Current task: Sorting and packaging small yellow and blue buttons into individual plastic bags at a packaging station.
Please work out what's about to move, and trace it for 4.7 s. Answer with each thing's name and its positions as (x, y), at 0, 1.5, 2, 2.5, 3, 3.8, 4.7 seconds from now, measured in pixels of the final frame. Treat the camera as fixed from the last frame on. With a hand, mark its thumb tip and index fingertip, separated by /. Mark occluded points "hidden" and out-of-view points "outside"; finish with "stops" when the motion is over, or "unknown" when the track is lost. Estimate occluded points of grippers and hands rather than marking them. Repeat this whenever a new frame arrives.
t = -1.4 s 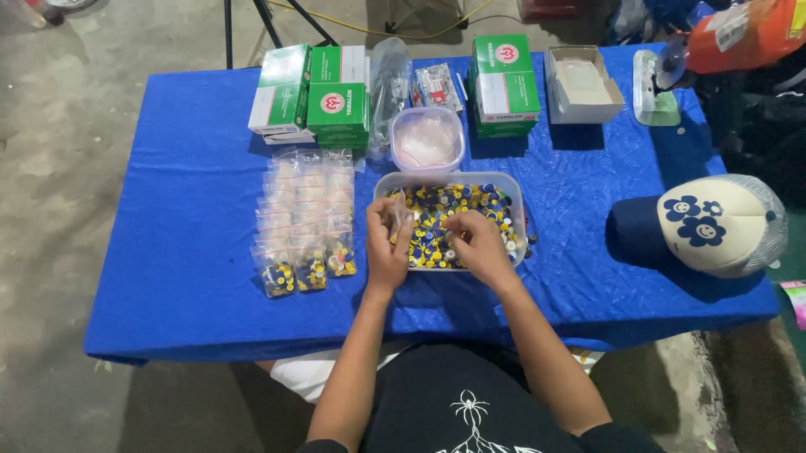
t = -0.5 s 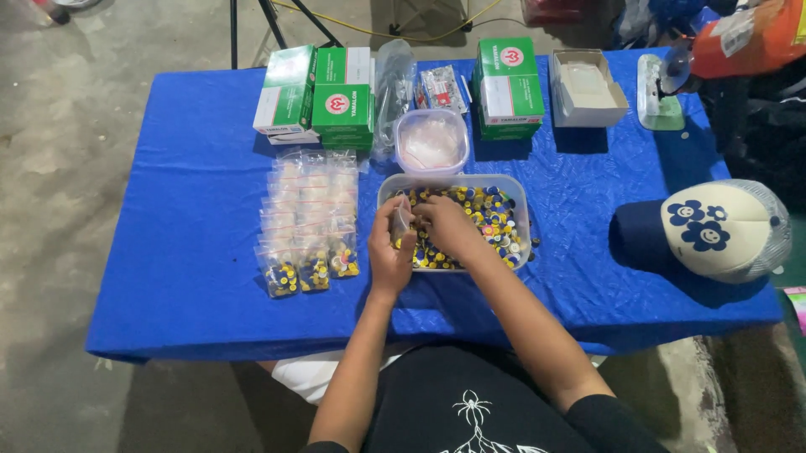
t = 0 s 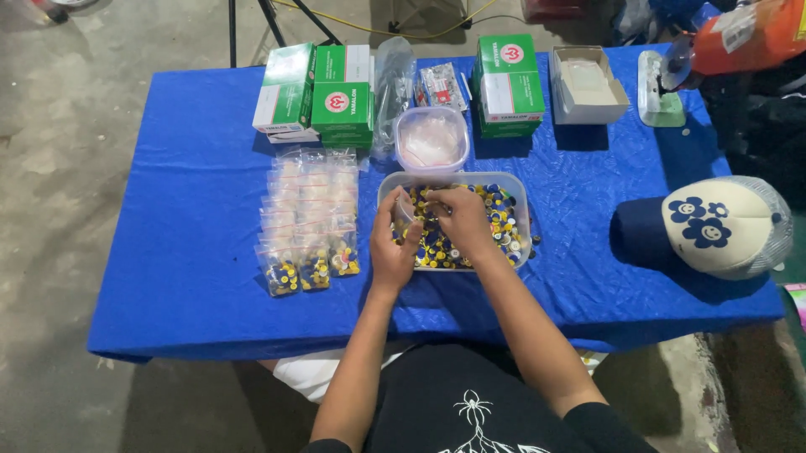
small clear zip bag: (404, 215) (430, 227) (428, 234) (446, 216) (435, 219) (414, 216) (424, 220)
left hand: (420, 220)/(399, 188) (456, 234)/(431, 207) (445, 225)/(415, 234) (452, 235)/(434, 235) (451, 234)/(435, 227) (435, 217)/(410, 193) (448, 229)/(421, 198)
right hand: (433, 201)/(426, 195) (439, 208)/(436, 188) (429, 262)/(443, 251) (445, 246)/(467, 248) (450, 239)/(445, 231) (459, 235)/(451, 226) (442, 230)/(434, 221)

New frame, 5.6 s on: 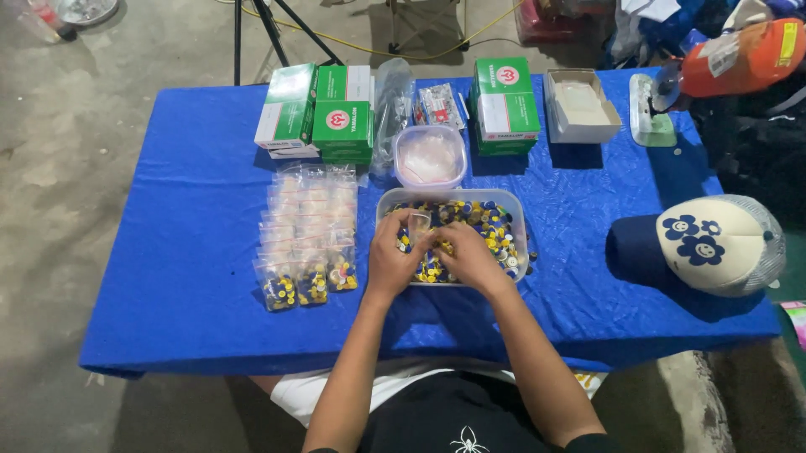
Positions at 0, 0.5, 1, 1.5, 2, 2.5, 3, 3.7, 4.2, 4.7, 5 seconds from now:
small clear zip bag: (419, 229) (423, 228) (422, 228) (419, 228) (428, 240) (432, 239) (432, 239) (424, 249) (438, 239) (438, 241) (429, 233)
handful of mostly blue buttons: hidden hidden hidden (478, 219) (480, 209) (458, 210) hidden hidden hidden hidden hidden
left hand: (435, 233)/(416, 215) (441, 235)/(421, 217) (439, 236)/(419, 214) (439, 237)/(417, 212) (445, 242)/(428, 228) (451, 249)/(430, 226) (451, 251)/(431, 229) (439, 247)/(413, 253) (438, 242)/(418, 226) (451, 248)/(427, 253) (439, 248)/(414, 257)
right hand: (436, 251)/(431, 240) (448, 230)/(438, 218) (456, 227)/(453, 213) (489, 205)/(481, 202) (505, 183)/(488, 185) (473, 182)/(453, 189) (456, 187)/(435, 194) (430, 272)/(427, 229) (438, 261)/(450, 256) (439, 264)/(443, 239) (441, 262)/(443, 258)

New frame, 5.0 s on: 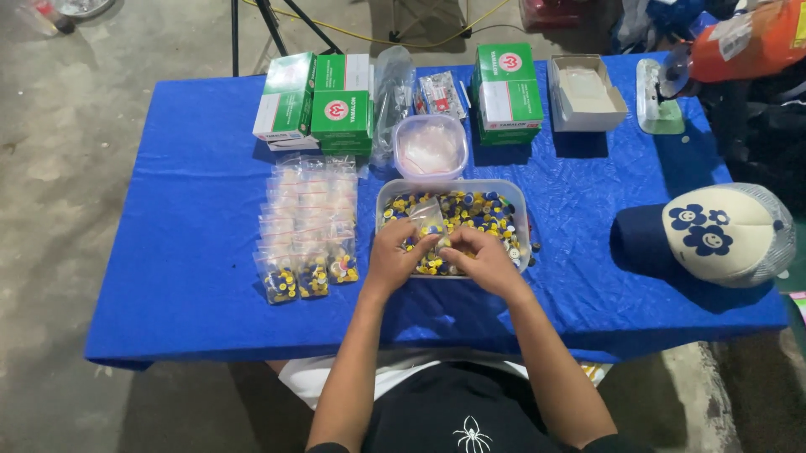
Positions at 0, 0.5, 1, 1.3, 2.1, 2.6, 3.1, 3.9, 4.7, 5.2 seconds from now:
small clear zip bag: (429, 224) (418, 213) (413, 218) (408, 214) (415, 218) (425, 224) (432, 230) stops
handful of yellow and blue buttons: hidden hidden hidden hidden hidden (473, 213) (471, 198) (456, 203) (445, 211) hidden
left hand: (440, 239)/(414, 248) (430, 224)/(410, 231) (421, 226)/(406, 212) (422, 220)/(403, 199) (437, 227)/(415, 199) (440, 230)/(420, 211) (448, 243)/(432, 216) stops
right hand: (441, 253)/(444, 249) (449, 219)/(446, 211) (434, 238)/(432, 221) (442, 219)/(429, 205) (442, 224)/(431, 208) (475, 195)/(468, 189) (480, 171)/(471, 170) (459, 177)/(450, 184) (449, 179)/(434, 184) (458, 184)/(418, 192)

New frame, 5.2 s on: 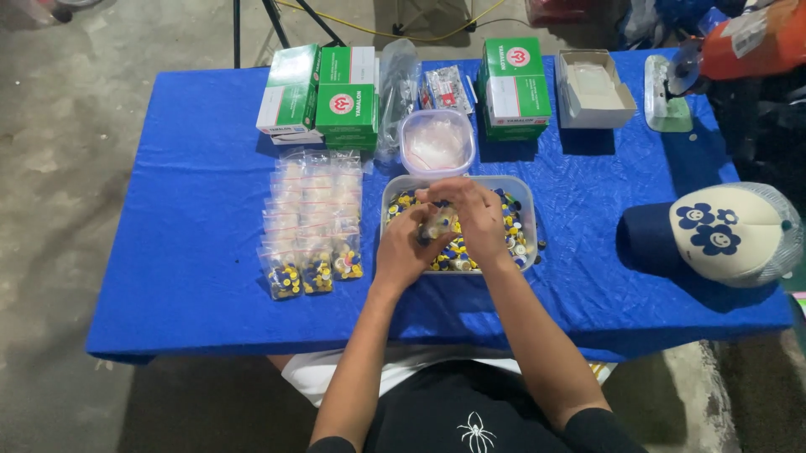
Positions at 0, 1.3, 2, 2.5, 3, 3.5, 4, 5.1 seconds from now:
small clear zip bag: (437, 226) (454, 227) (451, 226) (449, 228) (453, 235) (457, 221) stops
left hand: (456, 234)/(436, 216) (453, 241)/(442, 229) (457, 243)/(439, 236) (455, 237)/(446, 235) (448, 241)/(449, 224) (449, 238)/(447, 224) (453, 235)/(439, 237) (453, 223)/(432, 237)
right hand: (468, 179)/(427, 186) (436, 242)/(445, 217) (440, 244)/(447, 240) (450, 237)/(447, 224) (454, 237)/(453, 224) (457, 233)/(449, 216) (456, 236)/(452, 215) (455, 235)/(456, 203)

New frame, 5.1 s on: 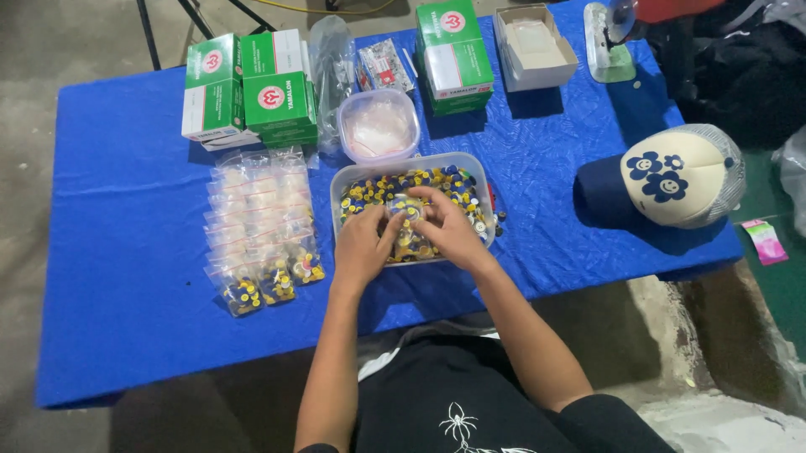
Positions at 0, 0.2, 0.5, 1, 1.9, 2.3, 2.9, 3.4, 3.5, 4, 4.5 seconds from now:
left hand: (405, 215)/(388, 231) (399, 211)/(389, 229) (401, 212)/(391, 226) (405, 218)/(391, 224) (399, 229)/(397, 222) (406, 224)/(411, 196) (408, 223)/(406, 205) (400, 222)/(394, 207) (400, 222)/(394, 207) (399, 223)/(396, 204) (406, 228)/(409, 204)
right hand: (412, 225)/(408, 192) (414, 227)/(410, 188) (412, 226)/(409, 188) (407, 218)/(413, 227) (409, 216)/(414, 227) (413, 214)/(414, 225) (414, 218)/(413, 224) (411, 219)/(407, 217) (411, 219)/(408, 217) (411, 217)/(410, 216) (406, 221)/(409, 227)

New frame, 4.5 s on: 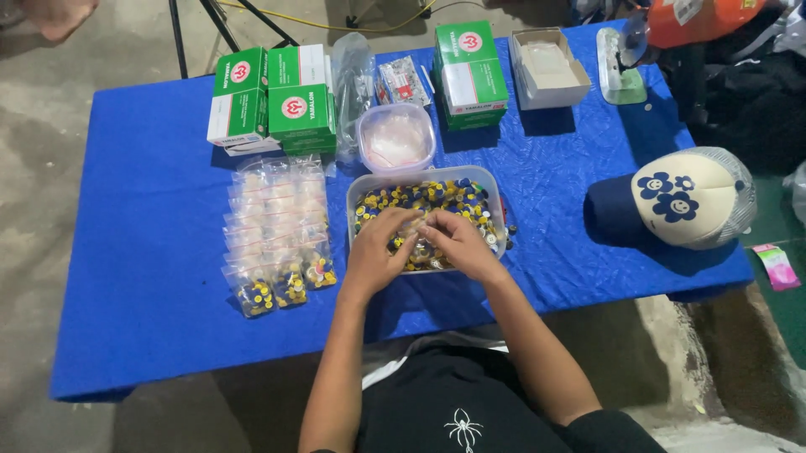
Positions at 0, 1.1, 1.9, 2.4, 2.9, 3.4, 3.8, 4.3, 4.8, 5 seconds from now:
small clear zip bag: (414, 229) (417, 225) (413, 216) (417, 213) (409, 213) (413, 219) (416, 216) (408, 215) (410, 214) (413, 222)
left hand: (418, 236)/(422, 213) (409, 220)/(417, 216) (420, 232)/(399, 237) (425, 240)/(401, 232) (426, 235)/(406, 233) (426, 230)/(408, 234) (423, 232)/(410, 230) (420, 231)/(396, 241) (425, 235)/(407, 231) (424, 237)/(406, 230)
right hand: (419, 229)/(421, 236) (427, 218)/(414, 204) (412, 248)/(408, 217) stops

